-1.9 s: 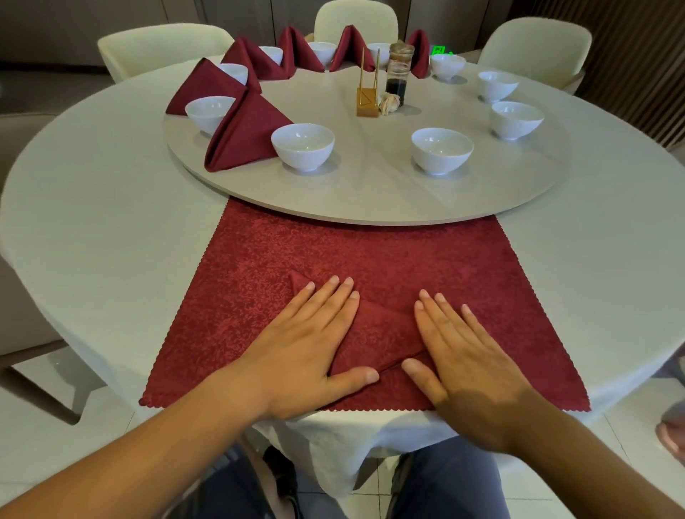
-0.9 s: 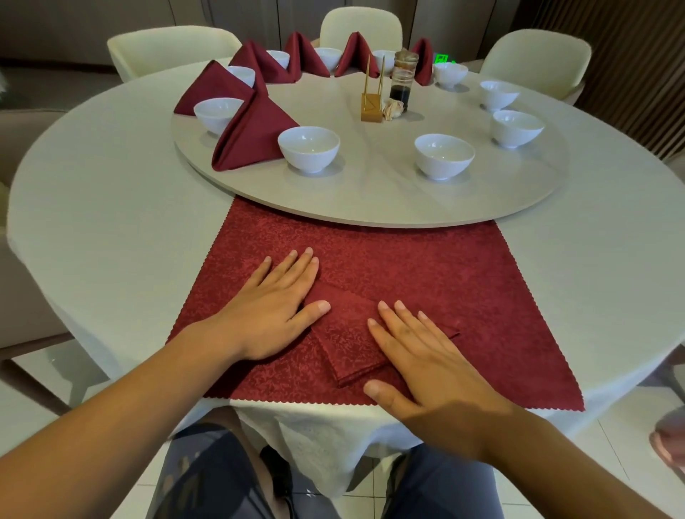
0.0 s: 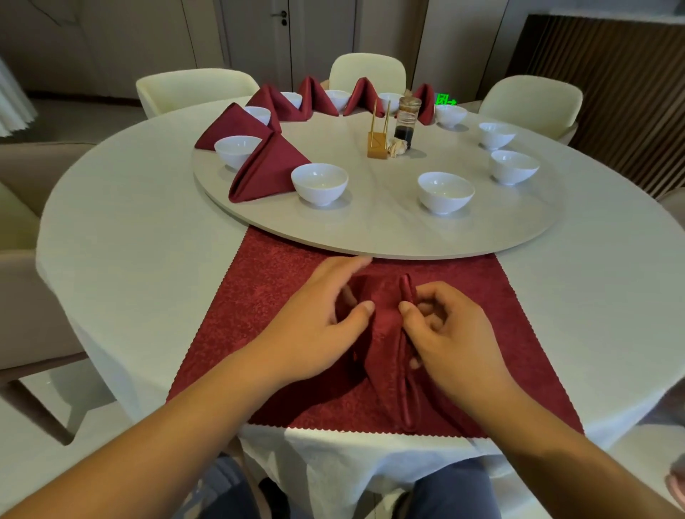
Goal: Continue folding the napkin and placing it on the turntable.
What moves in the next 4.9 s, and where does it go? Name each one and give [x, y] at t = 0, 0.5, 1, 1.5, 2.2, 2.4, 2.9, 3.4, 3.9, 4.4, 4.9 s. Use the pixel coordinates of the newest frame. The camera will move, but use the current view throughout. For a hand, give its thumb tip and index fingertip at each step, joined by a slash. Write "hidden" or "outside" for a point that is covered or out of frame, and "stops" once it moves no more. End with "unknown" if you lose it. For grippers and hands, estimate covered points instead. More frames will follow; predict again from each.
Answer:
dark red cloth napkin: [387, 342] [388, 349] [389, 249] [381, 206] [378, 193] [267, 164] stops
round white turntable: [378, 173] [378, 173] [378, 173] [378, 173] [378, 173] [381, 171] [380, 168] [381, 163] [383, 157] stops
left hand: [369, 305]/[373, 258] [394, 306]/[388, 282] [394, 196]/[384, 187] [387, 164]/[380, 160] [372, 234]/[366, 208] [379, 247]/[371, 217] [377, 262]/[363, 227] [355, 264]/[340, 228] [363, 269]/[357, 237] [373, 273]/[365, 231] [363, 271]/[355, 232]
right hand: [400, 305]/[403, 306] [394, 293]/[386, 279] [399, 193]/[402, 194] [389, 159]/[395, 164] [392, 225]/[387, 219] [385, 244]/[384, 228] [395, 254]/[393, 233] [414, 264]/[422, 235] [403, 274]/[398, 245] [409, 272]/[409, 243] [421, 268]/[420, 237]

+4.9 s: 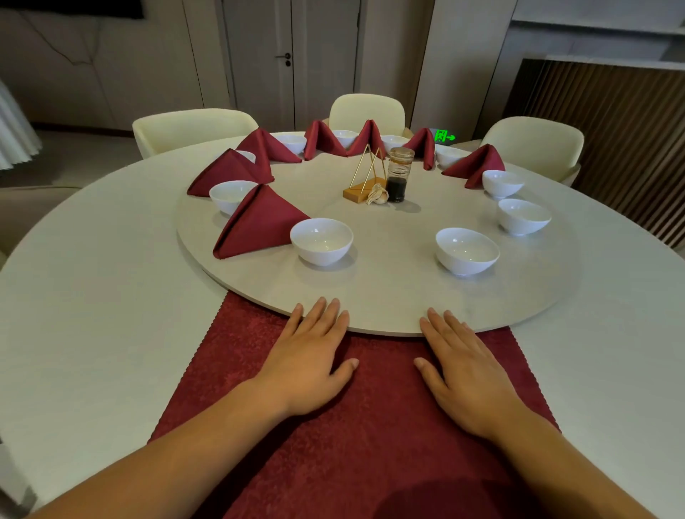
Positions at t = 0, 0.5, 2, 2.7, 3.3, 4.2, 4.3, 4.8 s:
dark red cloth napkin: [366, 412] [366, 412] [378, 432] [395, 472] [375, 430] [382, 431] [381, 431] [374, 404]
left hand: [356, 354]/[347, 304] [342, 381]/[340, 324] [376, 503]/[369, 512] outside [347, 458]/[329, 423] [368, 470]/[377, 408] [370, 473]/[379, 405] [368, 391]/[351, 383]
right hand: [425, 358]/[422, 311] [405, 371]/[409, 322] [439, 499]/[435, 481] outside [405, 432]/[416, 424] [393, 362]/[391, 348] [380, 390]/[376, 373] [370, 434]/[372, 386]

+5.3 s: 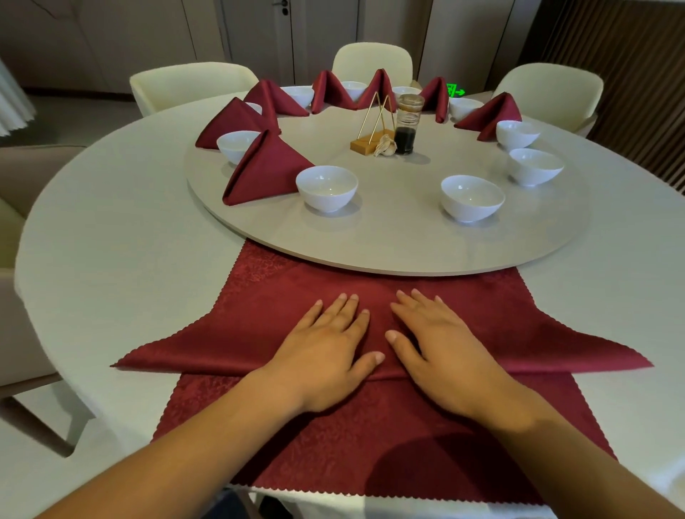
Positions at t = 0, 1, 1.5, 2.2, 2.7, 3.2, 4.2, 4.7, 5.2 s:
dark red cloth napkin: [380, 326] [389, 330] [393, 348] [404, 359] [408, 358] [414, 359] [399, 356] [339, 363] [344, 365]
left hand: [381, 352]/[370, 304] [368, 380]/[364, 381] [401, 394]/[403, 343] [416, 407]/[402, 339] [411, 403]/[397, 333] [423, 418]/[396, 334] [404, 403]/[401, 346] [275, 415]/[284, 339] [324, 416]/[337, 383]
right hand: [388, 329]/[387, 298] [426, 377]/[418, 377] [421, 399]/[406, 352] [583, 392]/[582, 348] [533, 381]/[531, 361] [462, 397]/[453, 347] [410, 409]/[398, 387] [403, 416]/[397, 400] [400, 434]/[394, 400]

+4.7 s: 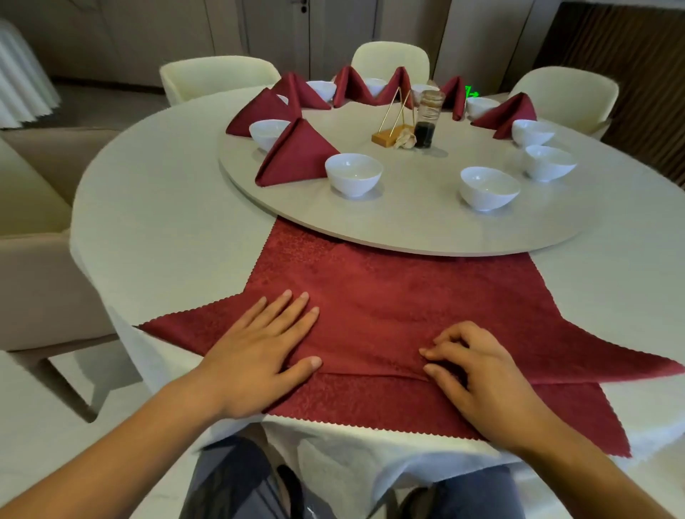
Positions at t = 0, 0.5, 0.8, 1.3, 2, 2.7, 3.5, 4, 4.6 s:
dark red cloth napkin: [369, 321] [374, 323] [396, 318] [434, 331] [447, 353] [396, 331] stops
left hand: [317, 357]/[319, 300] [359, 361]/[367, 338] [416, 381]/[415, 371] [441, 388]/[435, 386] [417, 418]/[405, 424] [426, 414]/[434, 345] [426, 405]/[436, 349] [429, 412]/[433, 345] [426, 412]/[429, 347]
right hand: [426, 369]/[419, 358] [423, 384]/[417, 357] [462, 392]/[455, 381] [455, 408]/[456, 398] [642, 334]/[656, 332] [465, 272]/[457, 279] [444, 267]/[466, 280] [432, 392]/[434, 360] [521, 342]/[516, 305]

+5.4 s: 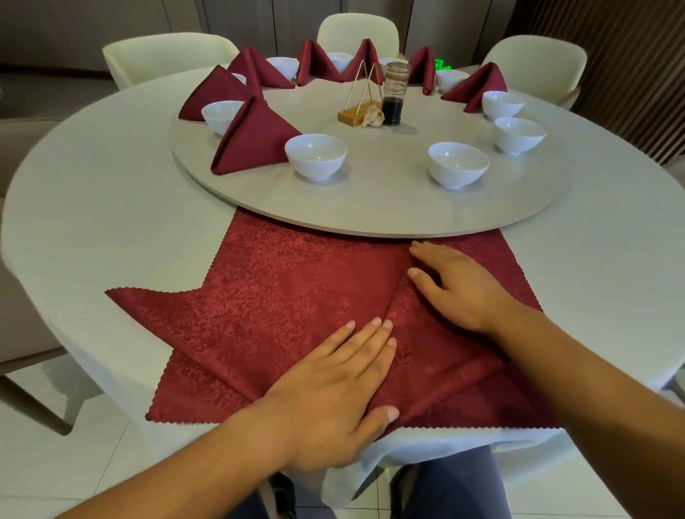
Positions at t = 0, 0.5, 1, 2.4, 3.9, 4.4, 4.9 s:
dark red cloth napkin: [353, 316] [362, 322] [367, 323] [439, 327] [435, 318] [369, 330] [368, 327]
left hand: [397, 406]/[398, 335] [384, 430]/[391, 393] [400, 410]/[414, 389] [362, 336]/[358, 337] [355, 316]/[362, 306] [299, 377]/[309, 354] [321, 335]/[317, 308]
right hand: [413, 269]/[410, 248] [420, 419]/[410, 401] [462, 361]/[451, 354] [495, 416]/[513, 417] [481, 396]/[471, 398] [440, 381]/[429, 384] [454, 401]/[444, 404]

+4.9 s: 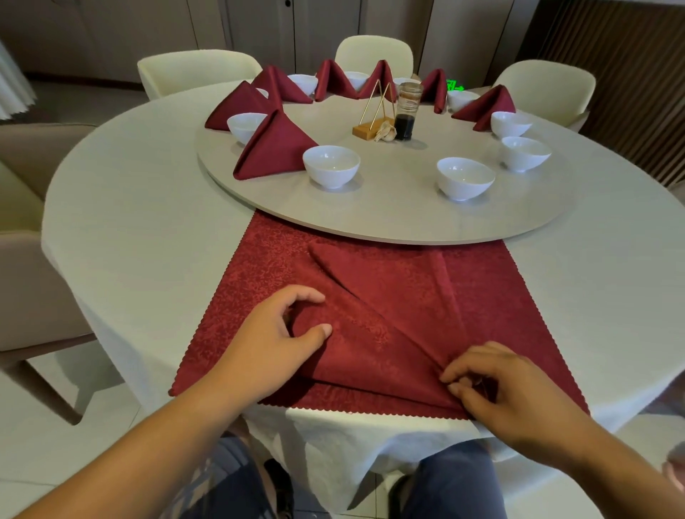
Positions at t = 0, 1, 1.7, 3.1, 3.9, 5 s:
dark red cloth napkin: [375, 321] [367, 322] [374, 316] [374, 317] [373, 318] [384, 306]
left hand: [330, 326]/[328, 301] [323, 314]/[318, 280] [404, 367]/[400, 309] [354, 361]/[359, 292] [321, 269]/[315, 240] [409, 369]/[399, 371]
right hand: [453, 394]/[443, 395] [431, 370]/[419, 366] [436, 371]/[426, 357] [406, 388]/[391, 333] [410, 391]/[405, 348] [465, 395]/[456, 388]

